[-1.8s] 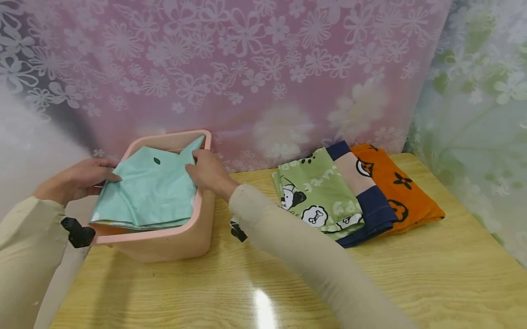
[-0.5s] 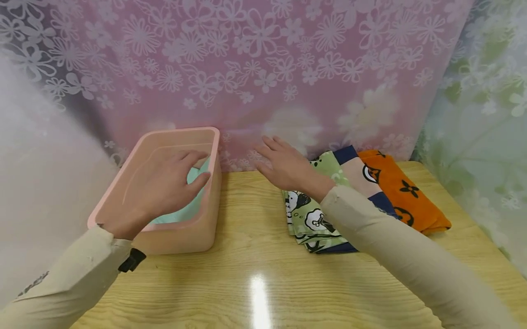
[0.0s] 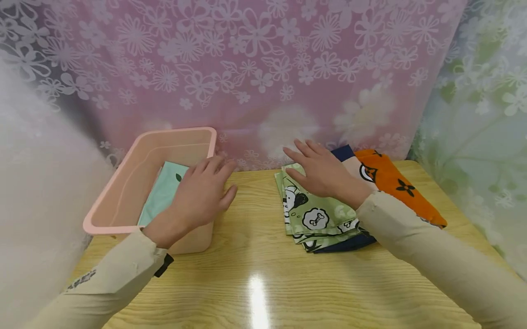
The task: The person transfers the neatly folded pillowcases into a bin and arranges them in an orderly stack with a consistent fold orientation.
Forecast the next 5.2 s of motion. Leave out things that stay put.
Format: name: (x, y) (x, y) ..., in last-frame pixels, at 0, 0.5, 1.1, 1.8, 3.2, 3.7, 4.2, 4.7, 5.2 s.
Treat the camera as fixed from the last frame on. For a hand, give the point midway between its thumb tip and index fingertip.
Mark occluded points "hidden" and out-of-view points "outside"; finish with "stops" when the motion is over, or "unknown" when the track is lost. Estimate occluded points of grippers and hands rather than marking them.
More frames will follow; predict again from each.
green cartoon dog print pillowcase: (317, 206) (317, 206) (317, 206) (317, 206) (317, 206) (326, 193) stops
left hand: (241, 175) (270, 187) (281, 197) (280, 196) (285, 200) (295, 200) stops
right hand: (290, 162) (315, 173) (334, 181) (345, 179) (351, 179) (349, 180) (347, 183) (347, 185) (346, 189)

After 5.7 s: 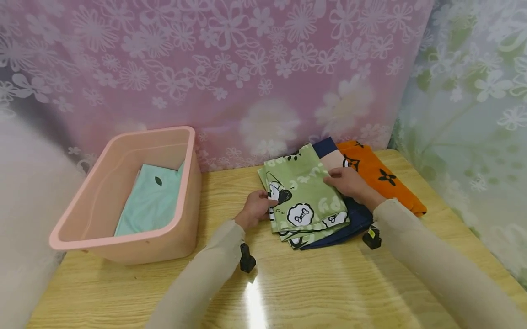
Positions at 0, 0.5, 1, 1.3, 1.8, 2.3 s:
green cartoon dog print pillowcase: (303, 193) (300, 189) (299, 183) (299, 176) (286, 164) hidden
left hand: (279, 198) (275, 190) (274, 179) (270, 171) (255, 156) unknown
right hand: (329, 178) (328, 173) (329, 164) (331, 158) (326, 147) unknown

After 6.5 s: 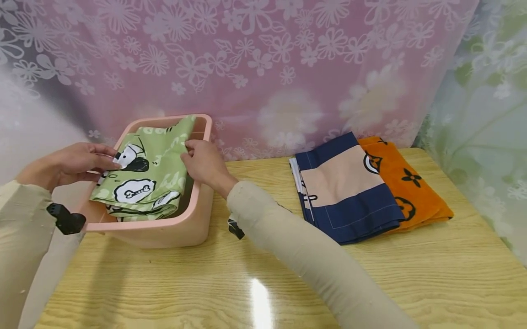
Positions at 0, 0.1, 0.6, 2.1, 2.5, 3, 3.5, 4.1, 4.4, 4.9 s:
green cartoon dog print pillowcase: (149, 168) (149, 169) (149, 169) (149, 171) (161, 188) stops
left hand: (133, 164) (133, 164) (132, 165) (132, 163) (139, 161) (163, 153) (207, 157) (245, 167) (262, 175) (293, 187)
right hand: (190, 147) (190, 147) (190, 147) (188, 152) (181, 158) (211, 145) (254, 148) (310, 158) (328, 161) (352, 168)

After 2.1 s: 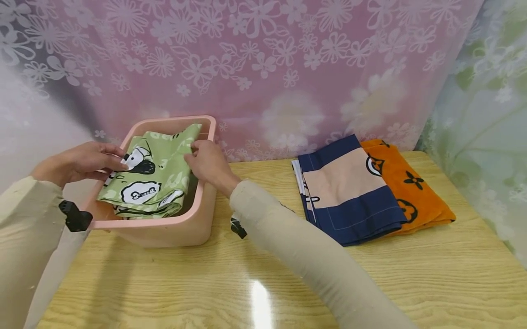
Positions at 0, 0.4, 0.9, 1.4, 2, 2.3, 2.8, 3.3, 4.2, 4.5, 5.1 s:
green cartoon dog print pillowcase: (154, 171) (165, 187) stops
left hand: (137, 162) (144, 161) (168, 153) (211, 157) (248, 167) (265, 176) (296, 188) (300, 197) (303, 192) (298, 190) (303, 191)
right hand: (193, 152) (186, 158) (215, 145) (258, 149) (312, 159) (331, 162) (354, 169) (367, 174) (382, 166) (382, 168) (380, 171)

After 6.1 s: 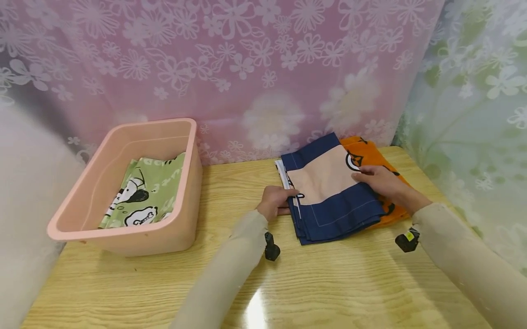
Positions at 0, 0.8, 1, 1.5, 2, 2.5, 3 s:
left hand: (302, 192) (302, 195) (302, 195) (303, 194) (302, 193) (300, 181) unknown
right hand: (358, 171) (355, 167) (355, 167) (355, 167) (354, 165) (354, 155) unknown

